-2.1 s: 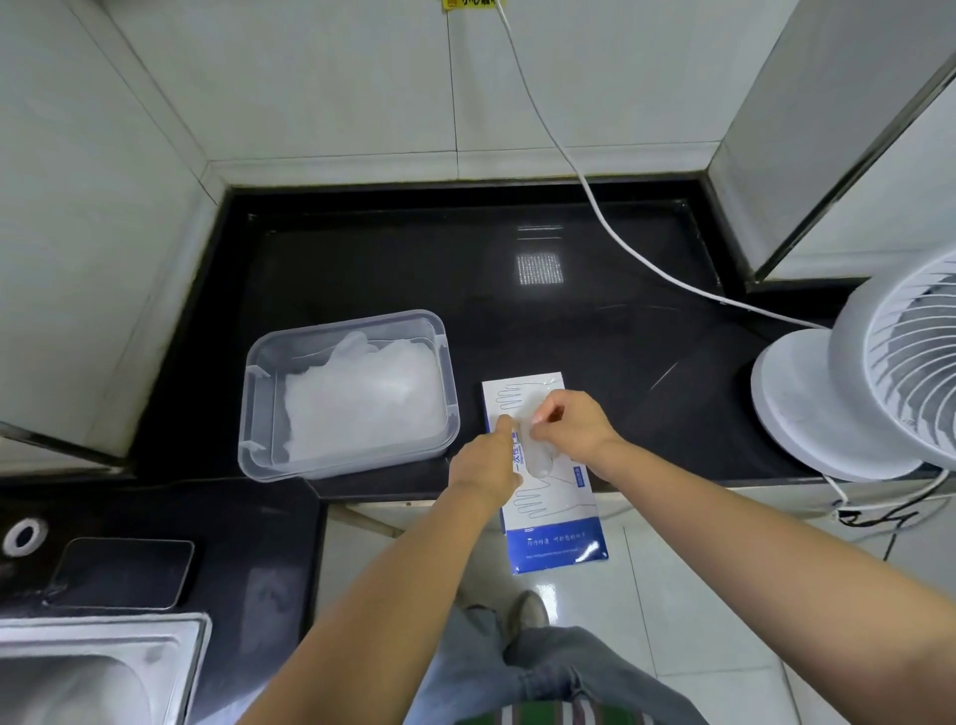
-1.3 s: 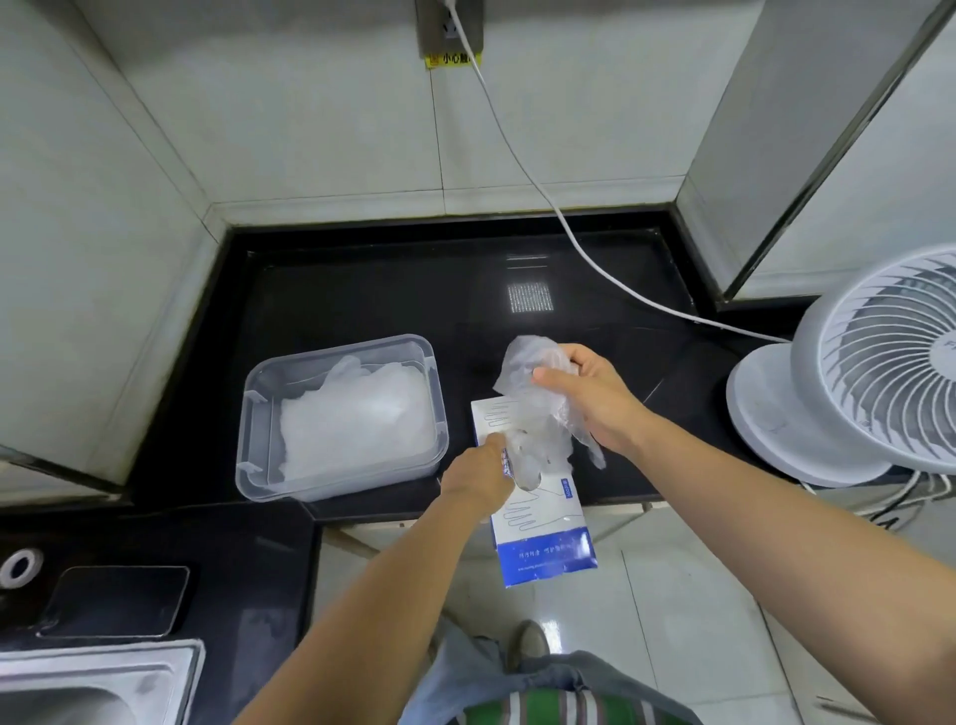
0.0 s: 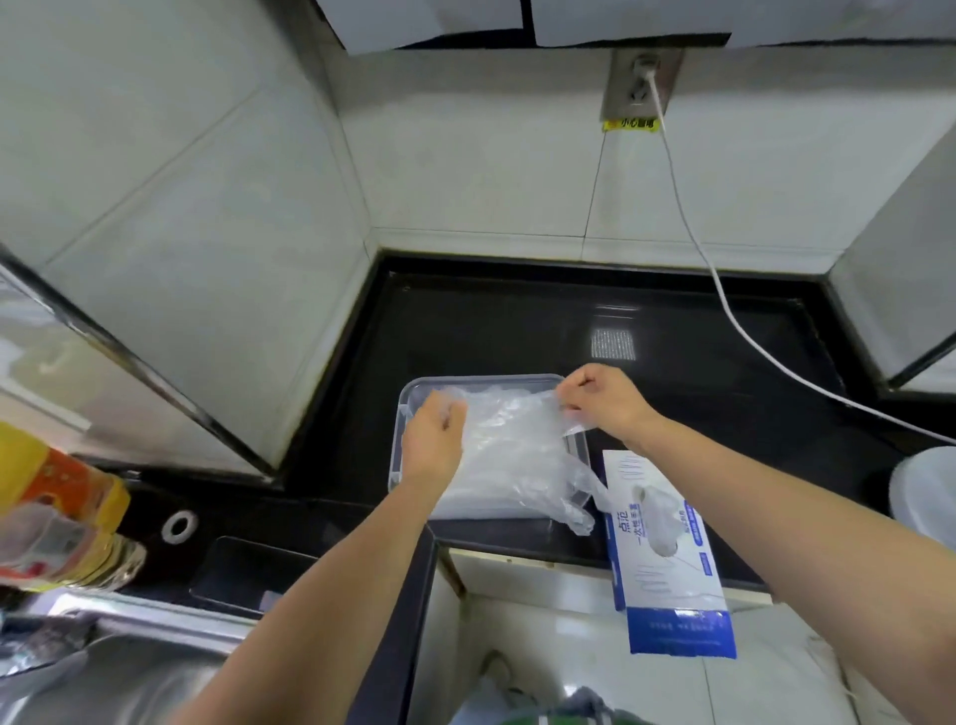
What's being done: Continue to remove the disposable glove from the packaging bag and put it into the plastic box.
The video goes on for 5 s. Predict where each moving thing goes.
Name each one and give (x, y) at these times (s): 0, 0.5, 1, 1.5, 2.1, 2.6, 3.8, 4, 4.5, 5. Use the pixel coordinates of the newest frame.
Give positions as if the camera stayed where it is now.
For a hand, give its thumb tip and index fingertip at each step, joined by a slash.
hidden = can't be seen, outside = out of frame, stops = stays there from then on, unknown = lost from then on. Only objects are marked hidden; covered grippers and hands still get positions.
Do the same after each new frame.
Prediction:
clear disposable glove: (511, 448) (479, 435) (483, 442) (487, 446) (537, 460) (537, 460) hidden hidden hidden hidden
clear disposable glove: hidden hidden hidden hidden hidden (658, 520) (667, 513) (666, 512) (666, 518) (680, 510)
left hand: (452, 405)/(454, 428) (448, 428)/(429, 401) (472, 487)/(467, 433) (464, 495)/(468, 431) (515, 429)/(513, 414) (650, 525)/(638, 504) (661, 542)/(639, 499) (693, 531)/(648, 501) (623, 501)/(635, 513) (646, 516)/(650, 513)
right hand: (558, 392)/(562, 394) (500, 462)/(488, 436) (514, 486)/(502, 438) (517, 486)/(505, 434) (569, 422)/(572, 440) (645, 508)/(658, 525) (660, 513)/(669, 512) (675, 515)/(670, 514) (684, 518)/(687, 517) (658, 504)/(666, 505)

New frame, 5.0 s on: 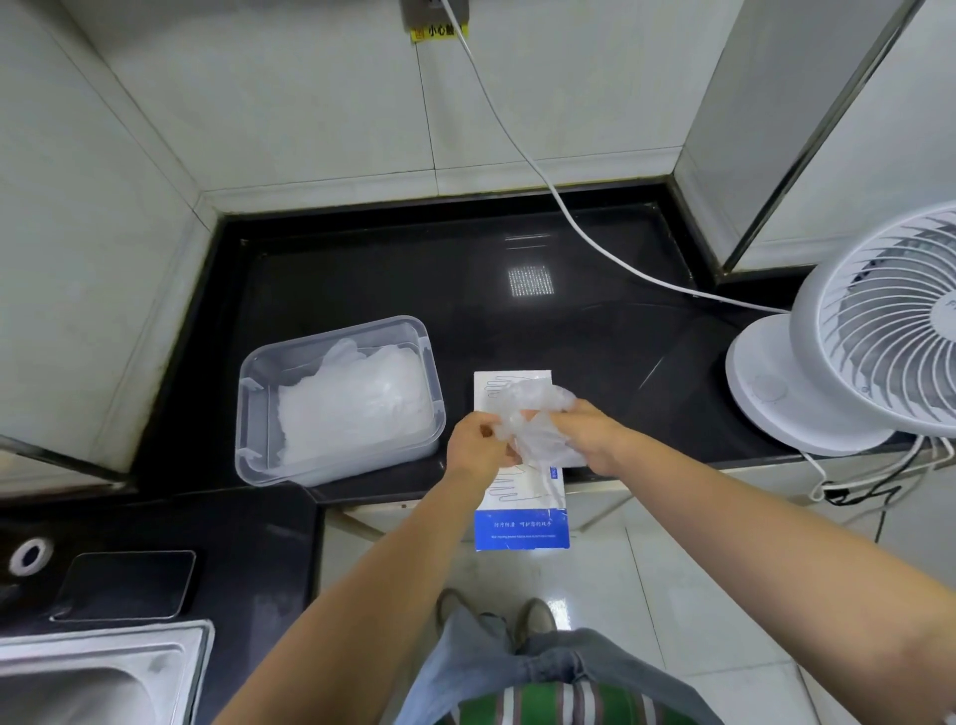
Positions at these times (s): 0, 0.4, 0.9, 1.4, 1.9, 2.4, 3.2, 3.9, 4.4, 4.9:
white and blue glove packaging bag: (518, 466) (523, 466) (523, 466) (528, 460) (512, 446) stops
clear disposable glove: (535, 422) (532, 420) (523, 411) (466, 383) (412, 352) (413, 332) (373, 387) (376, 412) (380, 419) (352, 409)
left hand: (507, 434)/(511, 431) (486, 399)/(492, 406) (474, 380)/(482, 390) (415, 356)/(430, 368) (385, 348)/(397, 341) (353, 319)/(400, 350) (323, 390)/(317, 383) (346, 445)/(343, 388) (351, 450)/(342, 388) (400, 357)/(399, 352)
right hand: (508, 420)/(525, 419) (551, 413)/(553, 402) (533, 417)/(534, 415) (513, 438)/(517, 422) (452, 337)/(458, 347) (437, 326)/(433, 332) (404, 318)/(391, 317) (386, 426)/(373, 378) (386, 432)/(370, 385) (473, 337)/(466, 341)

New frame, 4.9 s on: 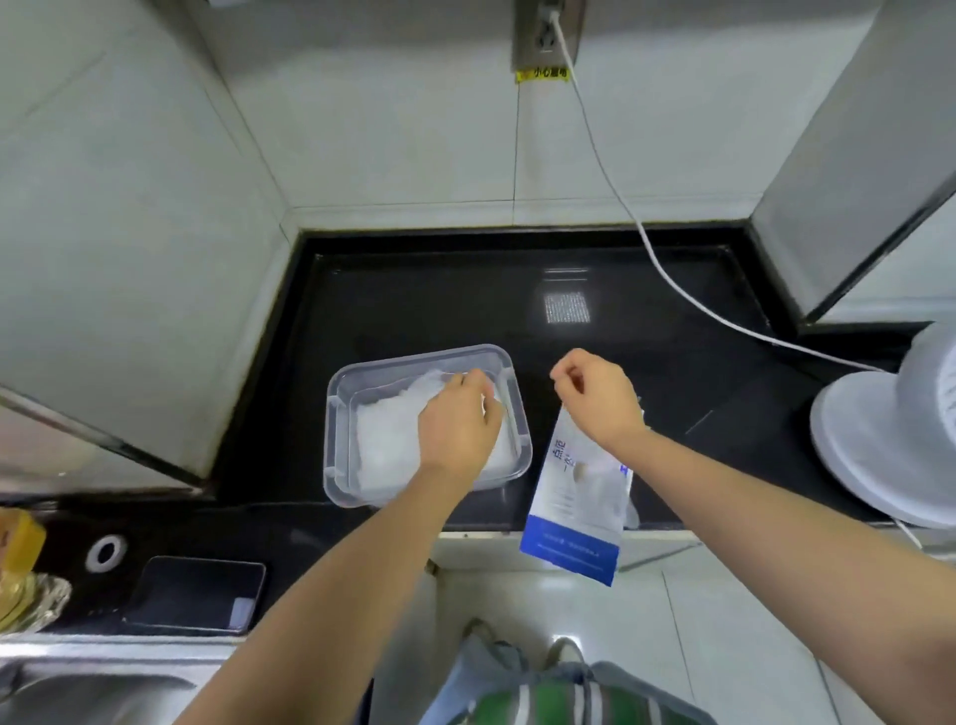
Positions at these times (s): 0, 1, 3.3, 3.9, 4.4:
clear disposable glove: (612, 426) (617, 443) (507, 400) (457, 375) (433, 412)
left hand: (490, 389)/(486, 383) (569, 454)/(564, 458) (505, 402)/(514, 409) (429, 383)/(441, 392) (395, 402)/(395, 412)
right hand: (563, 374)/(555, 377) (656, 431)/(649, 432) (562, 360)/(553, 404) (477, 395)/(478, 391) (460, 364)/(445, 364)

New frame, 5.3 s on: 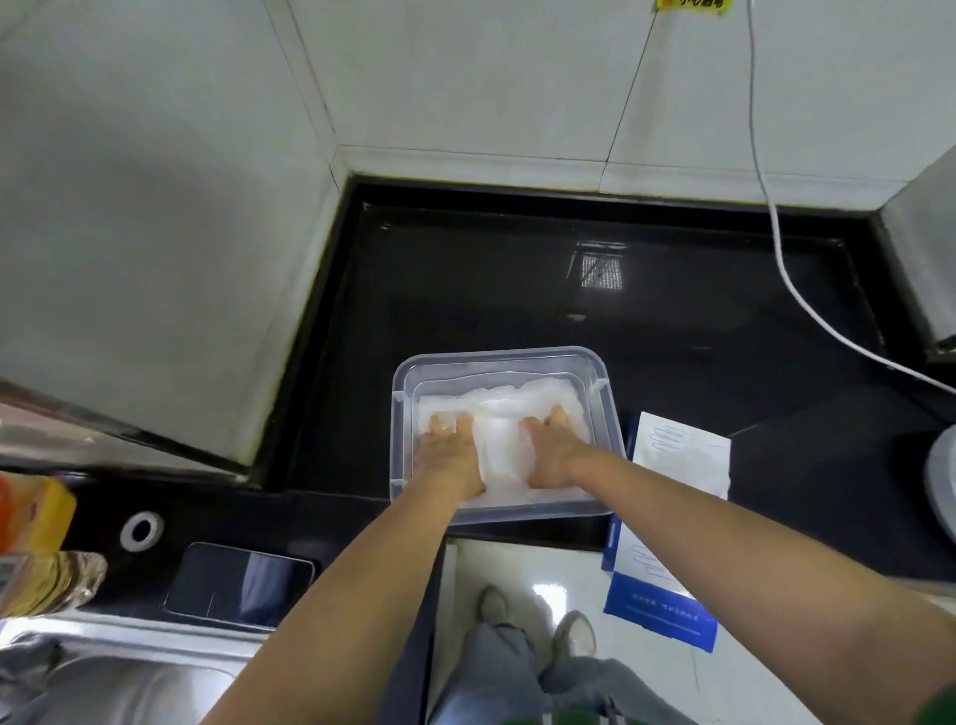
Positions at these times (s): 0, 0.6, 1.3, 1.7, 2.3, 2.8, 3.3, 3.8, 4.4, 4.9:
white and blue glove packaging bag: (671, 528) (671, 528) (676, 537) (688, 548) (708, 564) (708, 564) (708, 564) (674, 535) (663, 517) (663, 517)
clear disposable glove: (500, 433) (531, 456) (531, 456) hidden hidden hidden hidden hidden hidden hidden
clear disposable glove: hidden hidden (701, 512) (713, 476) (710, 447) (724, 452) (726, 439) (607, 409) (573, 425) (529, 440)
clear disposable glove: hidden hidden hidden hidden hidden hidden hidden (678, 458) (698, 461) (698, 461)
left hand: (478, 482)/(465, 412) (500, 418)/(491, 422) (697, 517)/(657, 498) (694, 522)/(665, 487) (716, 462)/(693, 484) (722, 481)/(699, 488) (699, 439)/(678, 460) (570, 432)/(587, 437) (505, 375)/(527, 384) (452, 371)/(470, 400)
right hand: (519, 476)/(524, 414) (564, 405)/(548, 409) (699, 513)/(700, 527) (721, 494)/(747, 503) (716, 500)/(724, 510) (731, 467)/(737, 484) (740, 455)/(746, 459) (668, 513)/(662, 500) (684, 398)/(661, 386) (578, 402)/(572, 418)

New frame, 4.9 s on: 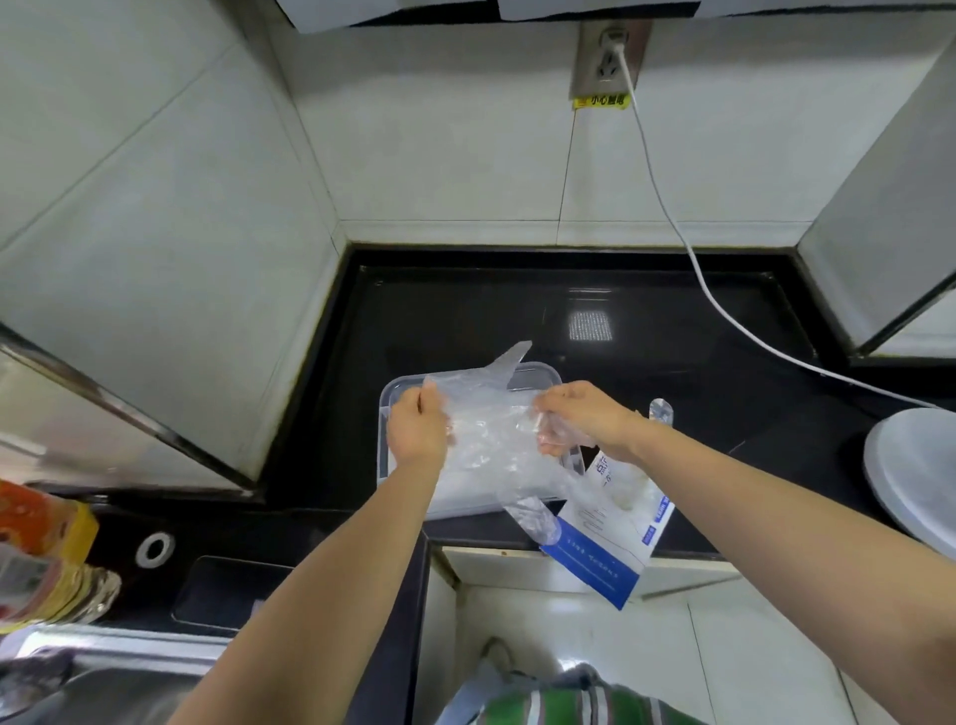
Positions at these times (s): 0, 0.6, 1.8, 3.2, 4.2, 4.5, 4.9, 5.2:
white and blue glove packaging bag: (620, 511) (620, 511) (620, 511) (622, 505) (655, 467) stops
clear disposable glove: (639, 456) (639, 456) (639, 456) (698, 433) (637, 386) (586, 416) (528, 435) (514, 448)
left hand: (428, 383)/(443, 406) (434, 415)/(424, 400) (467, 461)/(454, 431) (633, 540)/(588, 484) (562, 393)/(575, 393) (514, 410)/(527, 412) (461, 410)/(469, 425) (476, 387)/(452, 388)
right hand: (532, 402)/(529, 416) (493, 451)/(482, 421) (496, 462)/(494, 423) (739, 422)/(744, 429) (725, 376)/(692, 405) (633, 370)/(627, 355) (578, 378)/(573, 393) (549, 393)/(536, 394)

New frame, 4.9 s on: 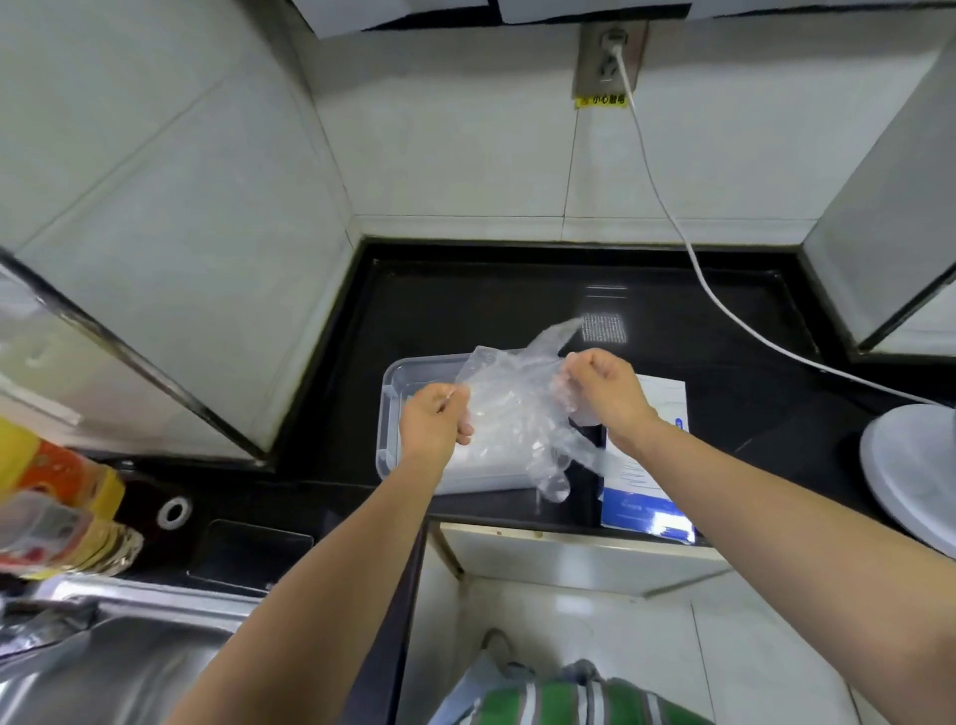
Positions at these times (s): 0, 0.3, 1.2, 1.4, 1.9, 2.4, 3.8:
clear disposable glove: (518, 411) (507, 424) (494, 430) (495, 429) (486, 426) (479, 426) (516, 433)
left hand: (458, 388)/(465, 402) (471, 364)/(451, 368) (432, 368)/(439, 383) (440, 360)/(449, 377) (424, 369)/(425, 391) (433, 378)/(429, 354) (499, 453)/(494, 412)
right hand: (569, 360)/(564, 374) (542, 374)/(529, 375) (518, 371)/(508, 348) (484, 382)/(488, 364) (501, 323)/(500, 321) (477, 445)/(469, 401) (540, 468)/(535, 417)

